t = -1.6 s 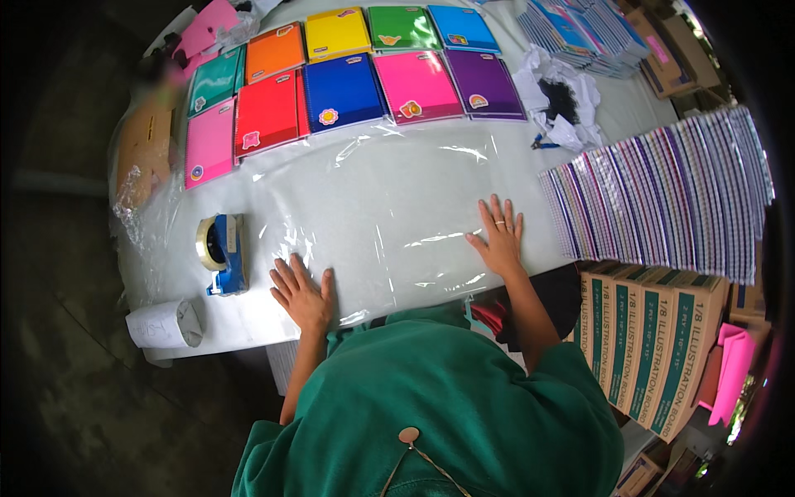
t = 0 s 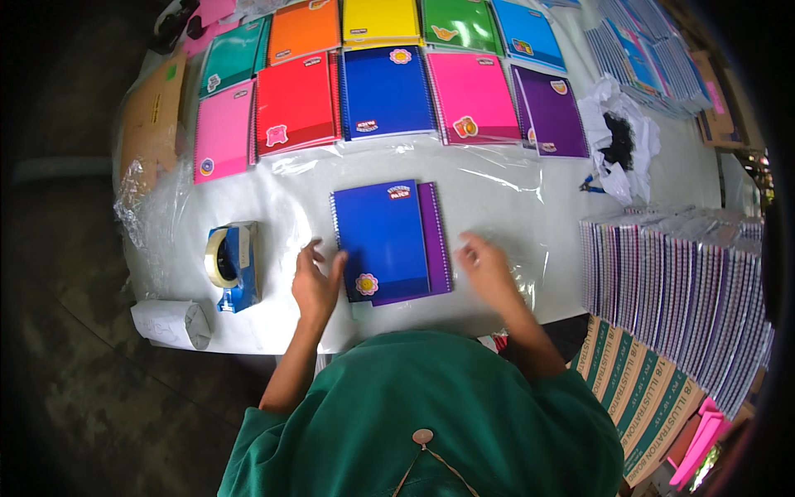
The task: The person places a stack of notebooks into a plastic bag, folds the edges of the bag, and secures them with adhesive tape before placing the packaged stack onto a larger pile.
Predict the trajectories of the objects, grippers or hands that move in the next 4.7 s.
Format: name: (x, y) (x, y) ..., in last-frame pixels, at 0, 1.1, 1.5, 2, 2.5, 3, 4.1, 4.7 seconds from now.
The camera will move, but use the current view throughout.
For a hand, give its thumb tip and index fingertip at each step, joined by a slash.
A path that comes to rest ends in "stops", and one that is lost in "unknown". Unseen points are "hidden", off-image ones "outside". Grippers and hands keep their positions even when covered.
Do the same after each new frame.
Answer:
hot pink spiral notebook: (473, 97) (488, 89) (399, 250) (439, 238) stops
red spiral notebook: (296, 104) (227, 97) (263, 212) (346, 278) (383, 256) (383, 256) hidden hidden
light pink spiral notebook: (224, 130) (217, 149) (302, 226) (406, 237) (383, 212) (383, 212) hidden hidden
teal spiral notebook: (234, 57) (234, 57) (234, 57) (234, 57) (227, 56) (220, 26) (342, 300) (342, 300)
yellow spiral notebook: (380, 20) (380, 20) (380, 20) (380, 20) (373, 12) outside (457, 244) (457, 244)
orange spiral notebook: (304, 30) (304, 30) (304, 30) (304, 30) (304, 30) (304, 30) (318, 2) (381, 242)
green spiral notebook: (460, 22) (460, 22) (460, 22) (460, 22) (460, 22) (460, 22) (450, 14) (355, 57)
left hand: (341, 257)/(318, 246) (204, 113)/(190, 123) (266, 264)/(276, 253) (377, 250)/(384, 245) (223, 66)/(194, 70) (176, 72)/(178, 67) (311, 31)/(303, 38) (291, 232)/(285, 199)
right hand: (458, 253)/(461, 240) (454, 79)/(469, 76) (441, 217)/(422, 196) (457, 169)/(448, 136) (394, 20)/(423, 12) outside (444, 24)/(478, 10) (447, 84)/(424, 67)

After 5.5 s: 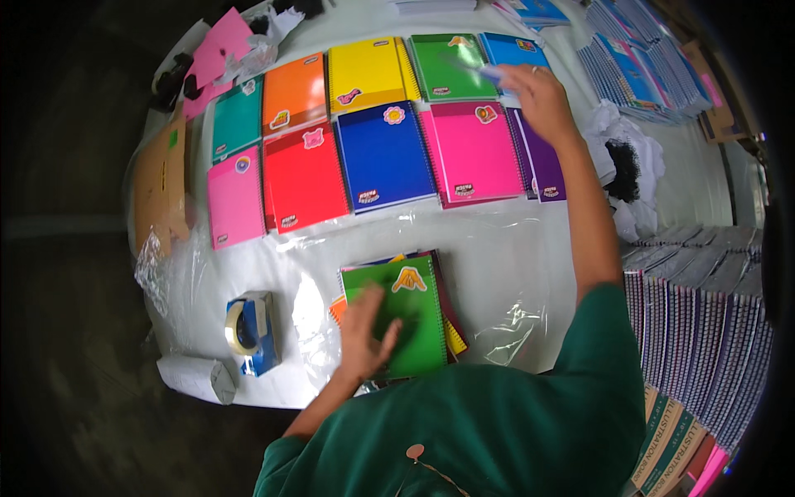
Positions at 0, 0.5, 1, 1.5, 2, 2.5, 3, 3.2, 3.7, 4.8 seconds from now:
green spiral notebook: (397, 316) (428, 293) hidden hidden hidden hidden hidden hidden hidden hidden
light blue spiral notebook: (507, 65) (379, 326) hidden hidden hidden hidden hidden hidden hidden hidden
stack of spiral notebooks: hidden hidden (403, 389) (425, 393) (422, 388) (430, 332) (416, 320) (414, 307) (417, 316) (419, 317)
left hand: (398, 324)/(376, 290) (368, 317)/(331, 300) (373, 413)/(322, 329) (404, 413)/(359, 331) (391, 408)/(366, 337) (401, 347)/(402, 333) (406, 358)/(394, 328) (404, 339)/(389, 324) (385, 314)/(361, 279) (298, 288)/(300, 291)
right hand: (507, 91)/(495, 82) (428, 300)/(439, 280) (445, 399)/(466, 331) (459, 414)/(471, 322) (455, 411)/(472, 326) (433, 351)/(452, 312) (437, 342)/(452, 318) (432, 324)/(452, 320) (460, 302)/(465, 267) (532, 281)/(537, 284)

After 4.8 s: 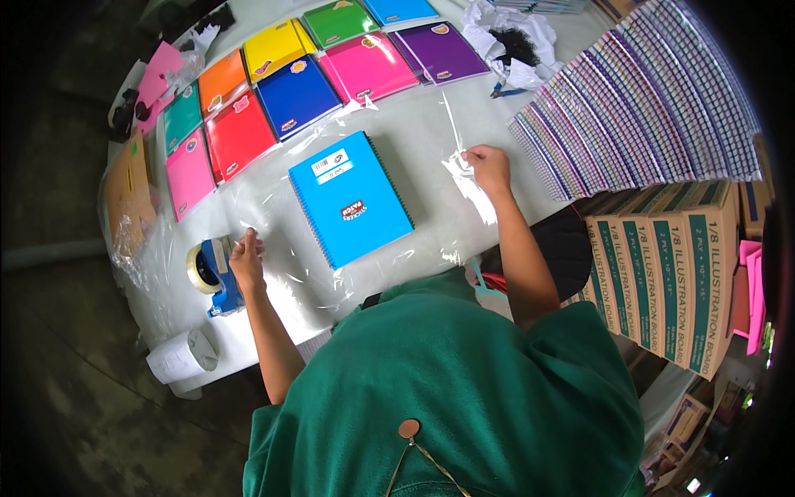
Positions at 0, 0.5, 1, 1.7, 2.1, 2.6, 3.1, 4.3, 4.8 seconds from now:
left hand: (250, 230)/(254, 236) (244, 235)/(240, 236) (264, 229)/(262, 229) (248, 239)/(278, 226) (266, 231)/(273, 223) (301, 232)/(294, 253) (364, 227)/(350, 190) (331, 207)/(309, 183) (368, 256)/(340, 201)
right hand: (460, 155)/(468, 160) (454, 157)/(457, 158) (428, 163)/(439, 156) (444, 151)/(436, 149) (440, 140)/(440, 129) (412, 168)/(421, 174) (348, 216)/(359, 216) (347, 216)/(357, 222) (355, 217)/(367, 221)

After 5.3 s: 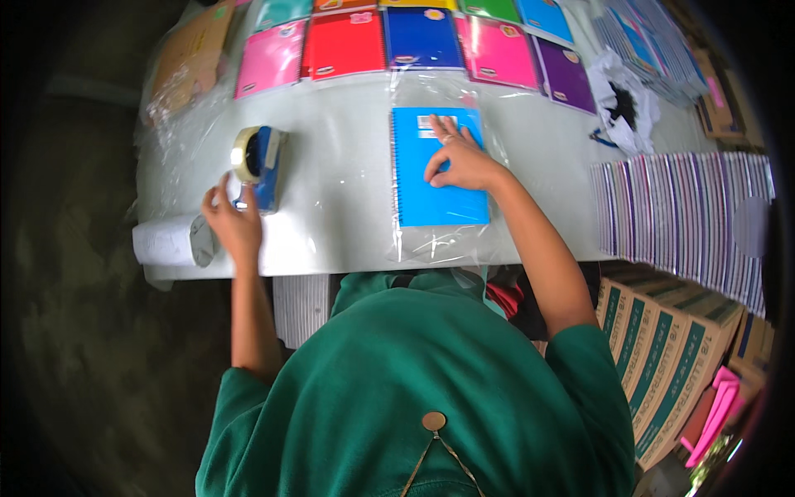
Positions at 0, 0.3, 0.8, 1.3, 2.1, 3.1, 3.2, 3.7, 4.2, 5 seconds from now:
stack of spiral notebooks: (439, 166) (439, 166) (439, 166) (439, 166) (419, 146) (418, 138) (418, 137) (414, 136) (422, 129) (432, 129)
clear plastic wrap: (439, 169) (440, 166) (441, 168) (432, 167) (420, 139) (420, 127) (419, 127) (416, 131) (424, 123) (430, 127)
left hand: (263, 197)/(253, 179) (244, 192)/(252, 197) (294, 131)/(301, 143) (378, 126)/(358, 128) (365, 120)/(364, 96) (371, 155)/(338, 100) (376, 160)/(338, 101) (377, 151)/(357, 124) (448, 171)/(404, 102) (422, 103)/(427, 80)
right hand: (437, 186)/(433, 176) (436, 184)/(424, 128) (437, 183)/(429, 116) (507, 142)/(519, 124) (441, 121)/(461, 102) (582, 91)/(599, 65) (520, 123)/(554, 80) (428, 109)/(506, 71) (417, 161)/(434, 116) (423, 152)/(414, 126)

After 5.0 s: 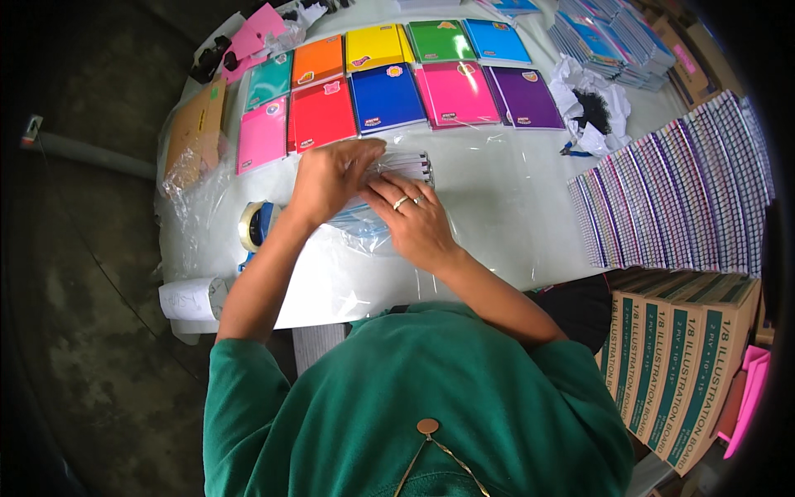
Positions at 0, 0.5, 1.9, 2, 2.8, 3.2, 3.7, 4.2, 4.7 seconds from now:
stack of spiral notebooks: (383, 189) (374, 188) (373, 189) (372, 189) (356, 202) (366, 192) (380, 183) (372, 183) (370, 183)
clear plastic wrap: (383, 186) (374, 191) (373, 189) (372, 189) (353, 193) (365, 185) (379, 176) (372, 178) (371, 168)
left hand: (376, 166)/(377, 145) (304, 239)/(301, 231) (374, 211)/(372, 240) (372, 213)/(369, 241) (335, 179)/(318, 182) (278, 220)/(244, 154) (373, 209)/(341, 173) (357, 187)/(323, 156) (366, 201)/(359, 186)
right hand: (386, 208)/(371, 187) (395, 200)/(388, 200) (395, 207)/(371, 184) (393, 210)/(369, 185) (369, 151)/(378, 152) (458, 103)/(456, 80) (446, 177)/(463, 117) (383, 178)/(433, 134) (392, 159)/(436, 129)

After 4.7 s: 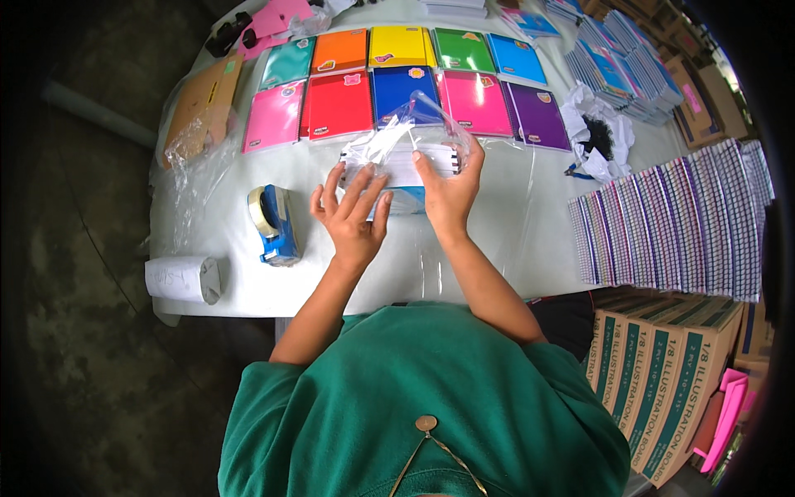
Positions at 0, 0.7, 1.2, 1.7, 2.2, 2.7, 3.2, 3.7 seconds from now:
clear plastic wrap: (400, 162) (408, 167) (409, 171) (395, 170) (388, 175) (392, 171) (394, 174) (387, 181)
left hand: (384, 194)/(381, 178) (371, 142)/(369, 95) (398, 155)/(402, 140) (394, 206)/(394, 220) (269, 240)/(277, 246) (226, 230)/(238, 232) (398, 215)/(401, 240) (374, 217)/(366, 231)
right hand: (417, 156)/(461, 135) (399, 201)/(387, 172) (403, 198)/(390, 176) (413, 186)/(410, 186) (418, 184)/(412, 188) (415, 189)/(414, 195) (415, 191)/(396, 173) (398, 192)/(389, 169)

